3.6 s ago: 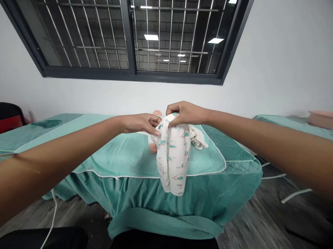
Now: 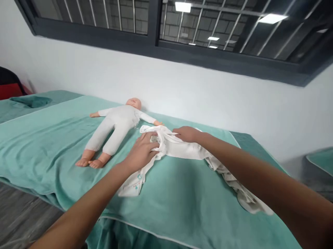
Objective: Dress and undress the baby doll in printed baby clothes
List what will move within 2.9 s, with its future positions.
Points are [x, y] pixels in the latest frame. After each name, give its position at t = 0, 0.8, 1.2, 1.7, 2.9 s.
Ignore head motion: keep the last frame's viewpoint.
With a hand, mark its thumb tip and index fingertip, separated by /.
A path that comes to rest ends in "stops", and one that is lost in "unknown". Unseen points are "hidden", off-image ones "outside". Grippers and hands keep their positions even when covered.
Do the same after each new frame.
white baby pants with teal print: [140, 169] outside outside hidden hidden
white baby shirt: [182, 147] [147, 194] outside hidden outside
left hand: [158, 148]/[157, 149] outside/[120, 205] outside unknown
right hand: [175, 136]/[173, 136] outside/[120, 213] outside outside outside

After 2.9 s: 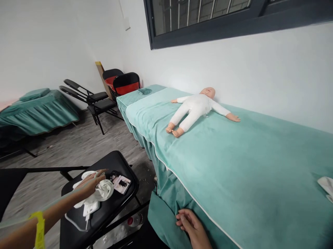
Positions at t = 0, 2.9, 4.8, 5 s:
cream printed baby jacket: [327, 187] outside [280, 186] [283, 202]
left hand: [99, 182]/[108, 178] outside [254, 133]/[263, 128] [266, 141]/[283, 135]
right hand: [182, 212]/[178, 212] outside outside unknown

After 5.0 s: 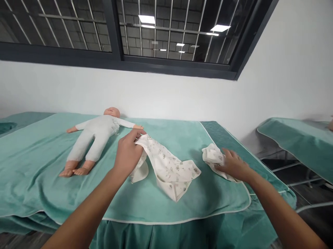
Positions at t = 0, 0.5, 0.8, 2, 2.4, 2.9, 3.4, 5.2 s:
baby doll with white cloth body: [100, 129] [100, 129] [100, 129] [100, 129] [100, 129] [100, 129] [100, 129] [162, 144]
cream printed baby jacket: [165, 168] [148, 176] [163, 158] [161, 162] [160, 154] [159, 149] [161, 150] [182, 154]
left hand: [140, 141]/[146, 133] [146, 133]/[154, 123] [135, 133]/[144, 128] [151, 142]/[149, 138] [152, 137]/[150, 133] [153, 153]/[153, 149] [147, 164]/[147, 169] [156, 142]/[157, 143]

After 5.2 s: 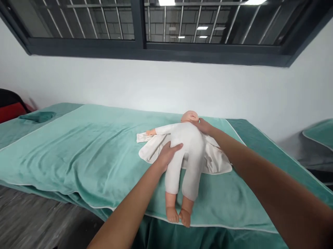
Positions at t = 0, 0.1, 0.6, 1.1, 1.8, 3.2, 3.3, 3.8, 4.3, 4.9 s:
baby doll with white cloth body: [186, 144] [186, 143] [187, 147] [191, 147] [192, 145] [182, 146] [182, 146] [182, 146] [173, 143] [173, 141]
cream printed baby jacket: [211, 158] [211, 158] [151, 149] [164, 152] [166, 150] [182, 143] [180, 142] [175, 140] stops
left hand: [181, 142]/[180, 142] [177, 142]/[177, 145] [167, 140]/[169, 139] [153, 133]/[154, 134] [163, 133]/[163, 135] [182, 134]/[183, 134] [175, 140]/[175, 142] [154, 147]/[153, 140] [157, 143]/[156, 142] [202, 138]/[205, 134]
right hand: [190, 121]/[195, 120] [191, 122]/[197, 120] [160, 132]/[162, 129] [165, 128]/[167, 128] [168, 126]/[167, 129] unknown

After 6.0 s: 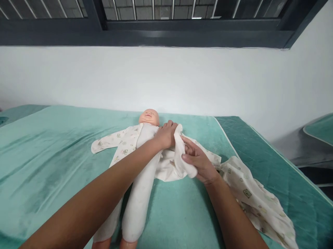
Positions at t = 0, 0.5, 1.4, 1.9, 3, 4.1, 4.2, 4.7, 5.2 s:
baby doll with white cloth body: [142, 149] [141, 158] [141, 158] [141, 158] [141, 158] [150, 148] [148, 147] [145, 152] [145, 152]
cream printed baby jacket: [176, 158] [160, 153] [150, 146] [143, 149] [127, 152] [154, 138] [153, 137] [158, 140] [159, 140]
left hand: [178, 138]/[177, 131] [166, 133]/[170, 135] [152, 131]/[156, 124] [141, 140]/[144, 132] [107, 177]/[112, 171] [140, 142]/[143, 130] [140, 140]/[144, 131] [116, 144]/[114, 134] [109, 138]/[111, 128]
right hand: [182, 153]/[175, 134] [156, 168]/[158, 144] [148, 170]/[136, 163] [160, 176]/[158, 174] [154, 179]/[141, 164] [175, 133]/[179, 131] [176, 133]/[178, 133] [204, 142]/[210, 137] [219, 135]/[218, 131]

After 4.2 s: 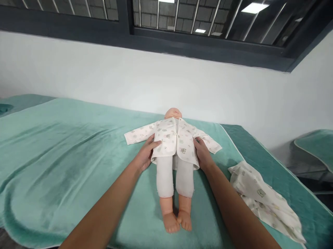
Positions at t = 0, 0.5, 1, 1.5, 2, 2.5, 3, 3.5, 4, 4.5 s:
cream printed baby jacket: [174, 139] [175, 142] [175, 142] [175, 141] [179, 145] [175, 144] [183, 168] stops
cream baby pants with pale green print: [265, 199] [265, 199] [265, 199] [265, 199] [265, 199] [265, 199] [265, 199] [243, 191] [202, 206] [189, 212]
left hand: [163, 141]/[162, 132] [133, 143]/[130, 133] [125, 137]/[126, 127] [150, 161]/[151, 145] [152, 165]/[154, 167] [153, 163]/[155, 158] [150, 165]/[150, 164] [174, 224]/[172, 206] [178, 211]/[184, 200] [159, 231]/[162, 187]
right hand: [193, 137]/[192, 137] [216, 147]/[220, 143] [229, 141]/[227, 138] [196, 157]/[194, 153] [205, 165]/[202, 161] [186, 152]/[181, 138] [228, 187]/[224, 170] [251, 182]/[240, 177] [245, 182]/[211, 170] [238, 171]/[204, 156]

